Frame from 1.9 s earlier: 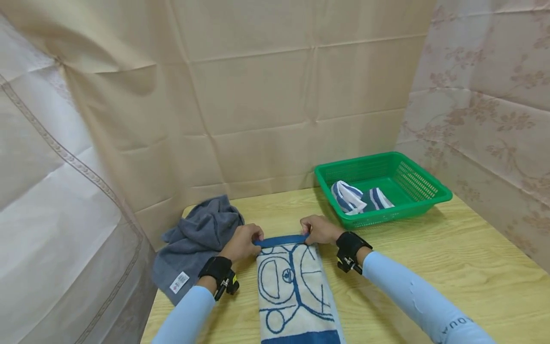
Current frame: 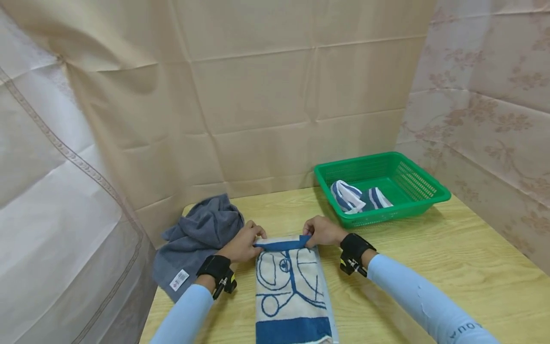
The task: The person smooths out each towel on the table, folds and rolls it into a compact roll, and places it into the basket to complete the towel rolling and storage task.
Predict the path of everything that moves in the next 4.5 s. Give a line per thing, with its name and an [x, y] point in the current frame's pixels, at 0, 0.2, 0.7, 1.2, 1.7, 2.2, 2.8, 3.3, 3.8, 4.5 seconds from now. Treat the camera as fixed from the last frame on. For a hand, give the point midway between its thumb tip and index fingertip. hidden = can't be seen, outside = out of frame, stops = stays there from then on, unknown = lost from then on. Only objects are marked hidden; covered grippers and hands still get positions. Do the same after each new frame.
white and blue cartoon-print towel: [291, 292] [289, 289] [291, 294] [291, 293] [292, 293] [298, 294] [298, 293] [287, 278] stops
left hand: [266, 245] [263, 245] [263, 253] [263, 248] [259, 250] [262, 254] [266, 262] [261, 253] stops

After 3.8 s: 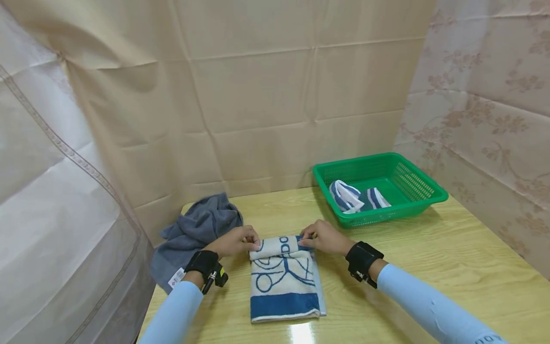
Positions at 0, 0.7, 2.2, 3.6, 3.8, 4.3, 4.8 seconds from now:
white and blue cartoon-print towel: [285, 278] [285, 278] [283, 270] [279, 255] stops
right hand: [302, 246] [299, 243] [298, 241] [300, 241] [298, 240] stops

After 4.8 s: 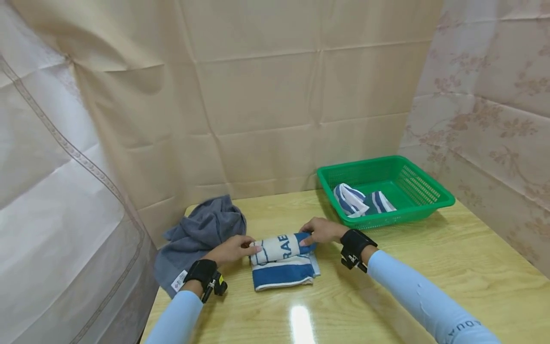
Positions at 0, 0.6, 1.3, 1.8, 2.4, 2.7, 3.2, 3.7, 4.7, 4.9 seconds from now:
white and blue cartoon-print towel: [284, 261] [283, 263] [274, 250] [276, 250] [276, 251] [276, 252] [274, 250] [275, 251] [274, 257] [274, 257]
left hand: [260, 246] [261, 253] [257, 251] [256, 243] [257, 244] [258, 248] [259, 255] [260, 257] [265, 258] [265, 259]
right hand: [300, 241] [304, 248] [299, 249] [296, 242] [295, 241] [296, 246] [294, 251] [293, 251] [291, 255] [292, 256]

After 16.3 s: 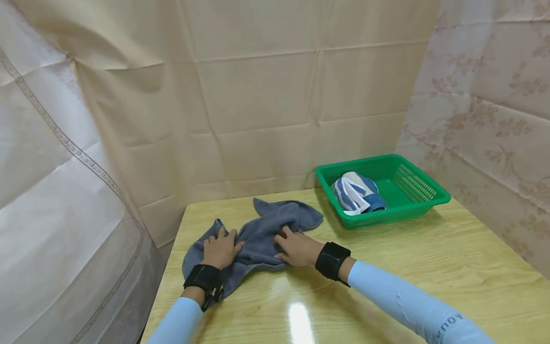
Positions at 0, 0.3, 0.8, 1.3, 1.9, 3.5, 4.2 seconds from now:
gray towel: [253, 243] [256, 253] [256, 250] [256, 252] [257, 257] [260, 264] [266, 261]
left hand: [240, 236] [222, 221] [239, 248] [221, 244] [229, 247] unknown
right hand: [275, 251] [274, 254] [280, 244] [301, 239] [298, 255] [263, 278] [224, 325]

